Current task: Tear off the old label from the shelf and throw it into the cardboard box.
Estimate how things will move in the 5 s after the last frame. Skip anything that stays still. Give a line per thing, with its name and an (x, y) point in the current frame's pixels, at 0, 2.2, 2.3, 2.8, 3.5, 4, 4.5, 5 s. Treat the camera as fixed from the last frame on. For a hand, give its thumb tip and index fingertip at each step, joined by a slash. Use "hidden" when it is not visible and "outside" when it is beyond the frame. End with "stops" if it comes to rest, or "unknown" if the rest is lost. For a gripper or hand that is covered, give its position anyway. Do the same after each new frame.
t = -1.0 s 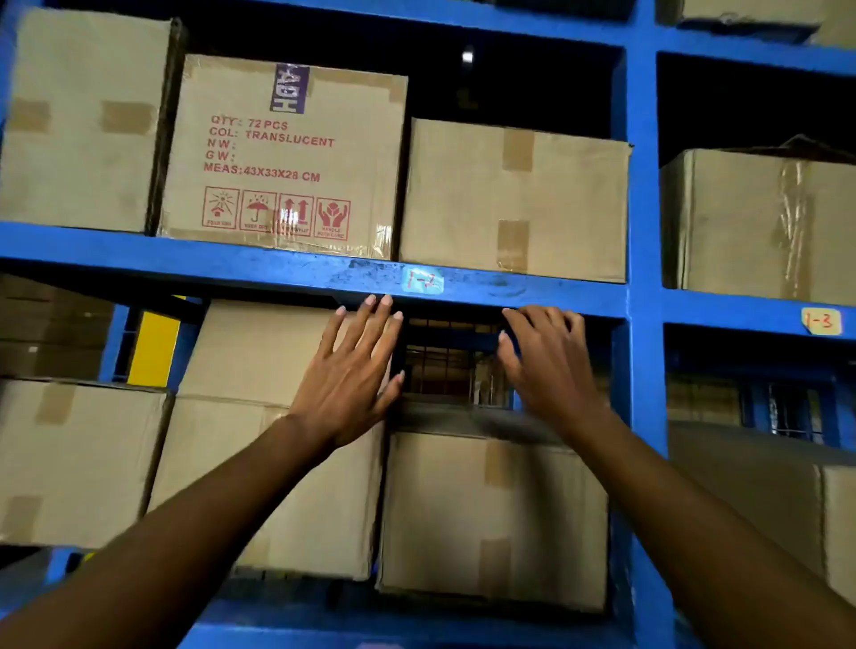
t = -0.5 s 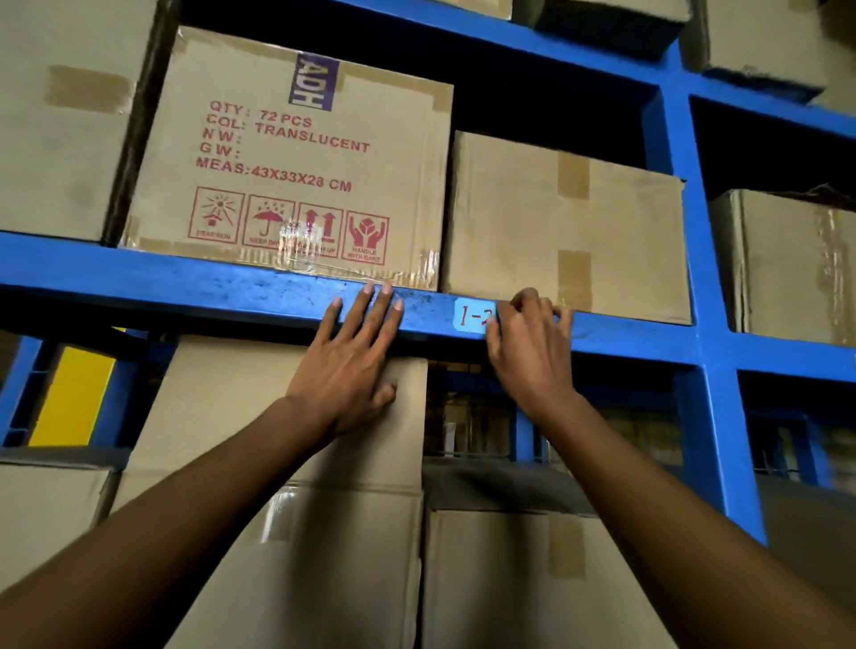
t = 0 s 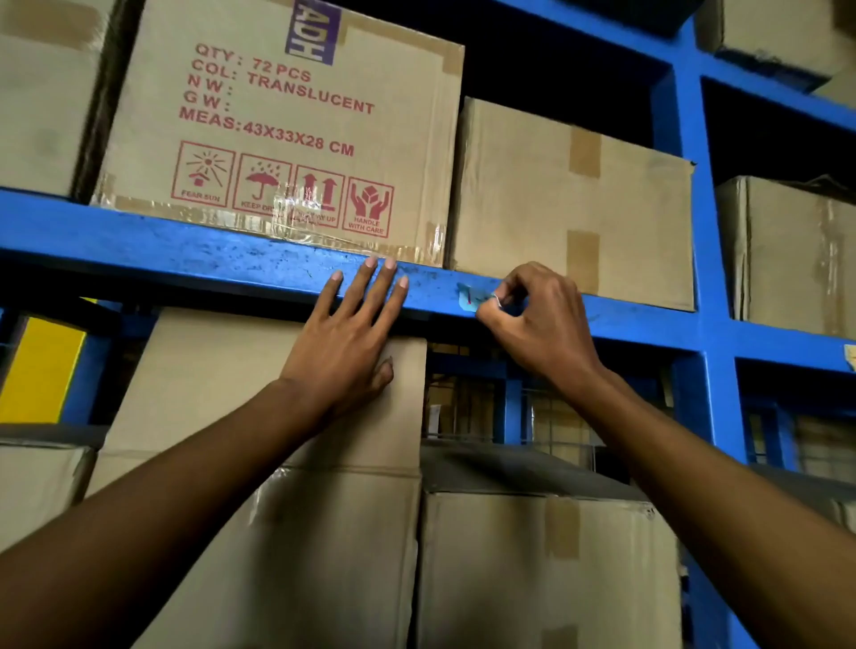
left hand: (391, 359)/(400, 275) outside outside outside outside outside outside outside
right hand: (490, 299)/(500, 303) outside outside outside outside outside outside outside

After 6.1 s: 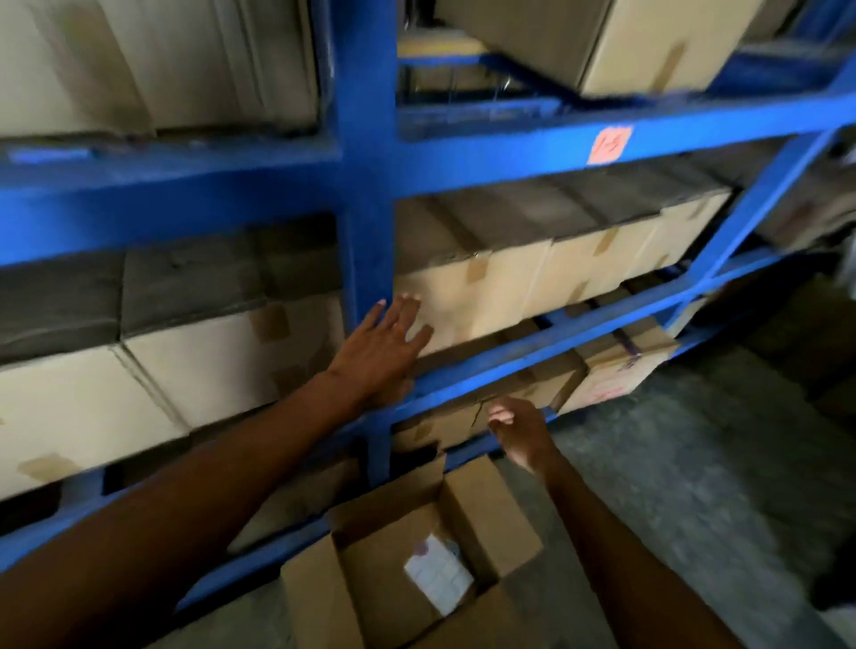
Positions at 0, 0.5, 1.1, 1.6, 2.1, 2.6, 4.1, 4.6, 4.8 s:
pale orange 1-3 label: hidden outside outside outside outside (436, 363) hidden hidden hidden
salmon pink 1-5 label: (610, 145) (610, 145) (610, 145) (610, 145) (610, 145) (610, 145) (621, 143) (616, 138) (626, 131)
left hand: (411, 373)/(430, 318) outside unknown
right hand: (495, 426)/(488, 420) outside outside outside outside (452, 373)/(445, 369) (627, 147)/(627, 147) (611, 143)/(625, 144) (605, 139)/(611, 154)

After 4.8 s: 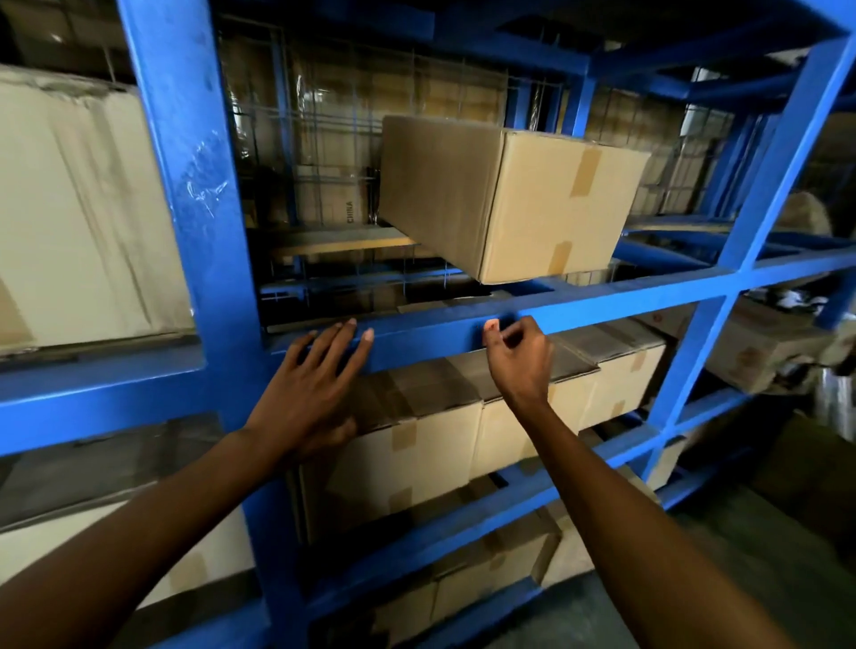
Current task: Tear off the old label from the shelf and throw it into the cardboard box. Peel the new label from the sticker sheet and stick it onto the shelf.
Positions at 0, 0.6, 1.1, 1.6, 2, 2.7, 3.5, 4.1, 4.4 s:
salmon pink 1-5 label: (492, 327) (355, 620) outside outside hidden hidden hidden hidden hidden
left hand: (343, 433)/(359, 336) (263, 569)/(291, 506) (273, 587)/(303, 520) outside unknown
right hand: (491, 324)/(499, 336) (378, 602)/(373, 604) outside outside unknown

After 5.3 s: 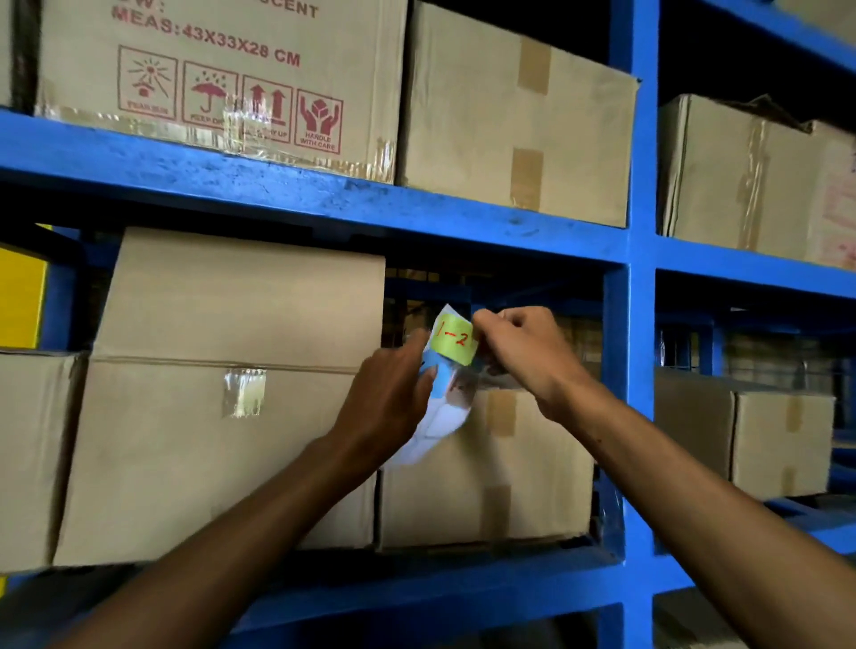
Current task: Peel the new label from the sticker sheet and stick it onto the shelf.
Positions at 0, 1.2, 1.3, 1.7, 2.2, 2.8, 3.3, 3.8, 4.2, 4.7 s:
white sticker sheet with numbered labels: (436, 395) (394, 331) (390, 331) (385, 331) (380, 328) (362, 324) (365, 335) (355, 337) (362, 337) (419, 342)
lime green 1-2 label: (455, 337) (445, 214) stops
blue 1-4 label: (437, 375) (409, 298) (407, 299) (403, 302) hidden hidden hidden hidden hidden (406, 311)
teal 1-3 label: hidden (437, 311) (434, 312) (426, 310) (418, 309) (396, 318) (400, 315) (400, 318) (400, 320) (448, 282)
left hand: (441, 361)/(438, 353) (407, 285)/(435, 200) (405, 285)/(430, 202) (398, 284)/(427, 204) (390, 281)/(424, 206) (396, 279)/(429, 192) (392, 283)/(426, 203) (387, 289)/(422, 203) (391, 291)/(421, 203) (393, 302)/(410, 266)
right hand: (471, 317)/(475, 345) (461, 210)/(461, 212) (460, 210)/(460, 212) (461, 210)/(460, 212) (456, 209)/(457, 207) (476, 239)/(469, 201) (475, 276)/(467, 233) (462, 239)/(437, 191) (486, 271)/(480, 216) (438, 331)/(439, 307)

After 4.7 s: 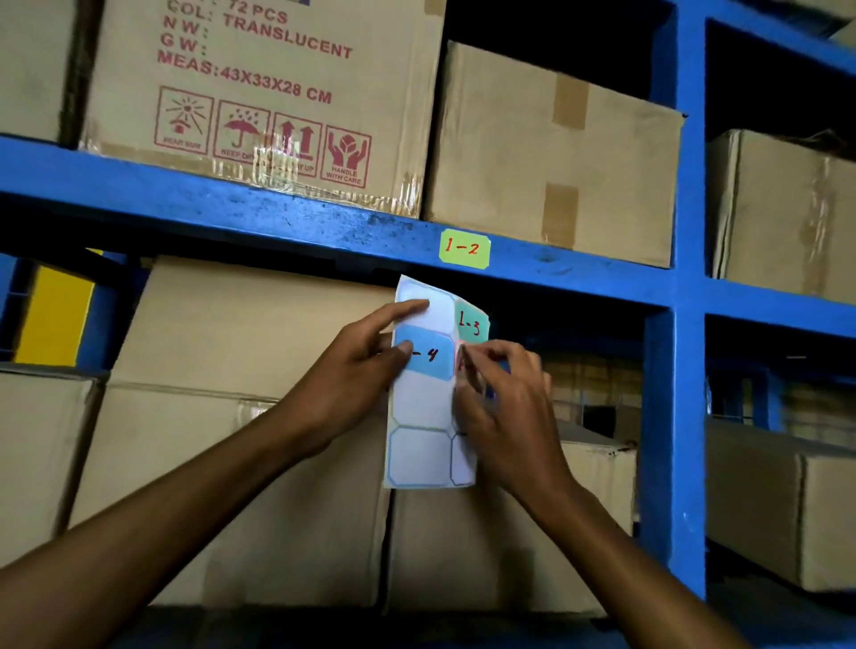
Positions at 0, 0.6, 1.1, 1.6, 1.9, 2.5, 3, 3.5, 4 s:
white sticker sheet with numbered labels: (436, 388) (447, 538) outside outside outside outside outside outside outside
blue 1-4 label: (424, 352) (419, 475) outside outside outside outside stops
teal 1-3 label: (471, 322) (492, 436) outside outside outside outside outside outside outside
left hand: (410, 342)/(431, 303) (431, 532)/(442, 419) outside/(370, 596) outside outside outside outside outside outside
right hand: (458, 375)/(461, 347) (460, 476)/(464, 469) outside outside outside outside outside outside outside

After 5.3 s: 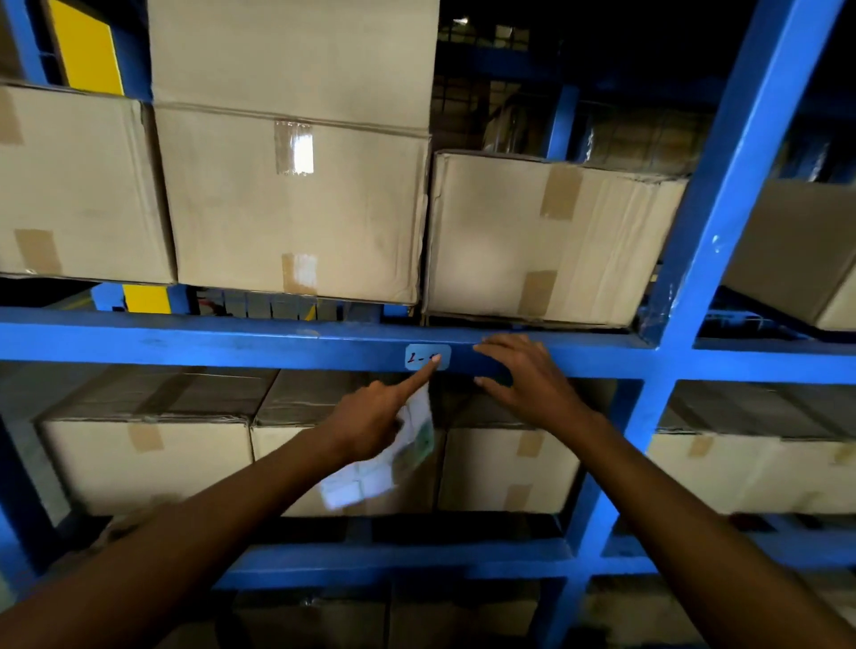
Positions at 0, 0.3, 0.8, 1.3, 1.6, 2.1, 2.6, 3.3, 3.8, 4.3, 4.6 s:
white sticker sheet with numbered labels: (381, 455) (529, 450) (621, 387) (673, 391) (715, 378) (840, 323) outside outside outside outside outside
teal 1-3 label: (423, 440) (590, 412) (681, 327) (687, 309) (735, 301) (839, 263) outside outside outside stops
left hand: (402, 415)/(434, 346) (530, 394)/(510, 301) (623, 320)/(593, 220) (674, 336)/(696, 283) (721, 317)/(750, 269) (845, 282)/(845, 258) outside outside outside outside outside
right hand: (475, 378)/(473, 338) (618, 378)/(603, 363) (722, 335)/(720, 303) (736, 295)/(721, 277) (768, 297)/(758, 277) outside/(848, 247) outside outside outside outside outside

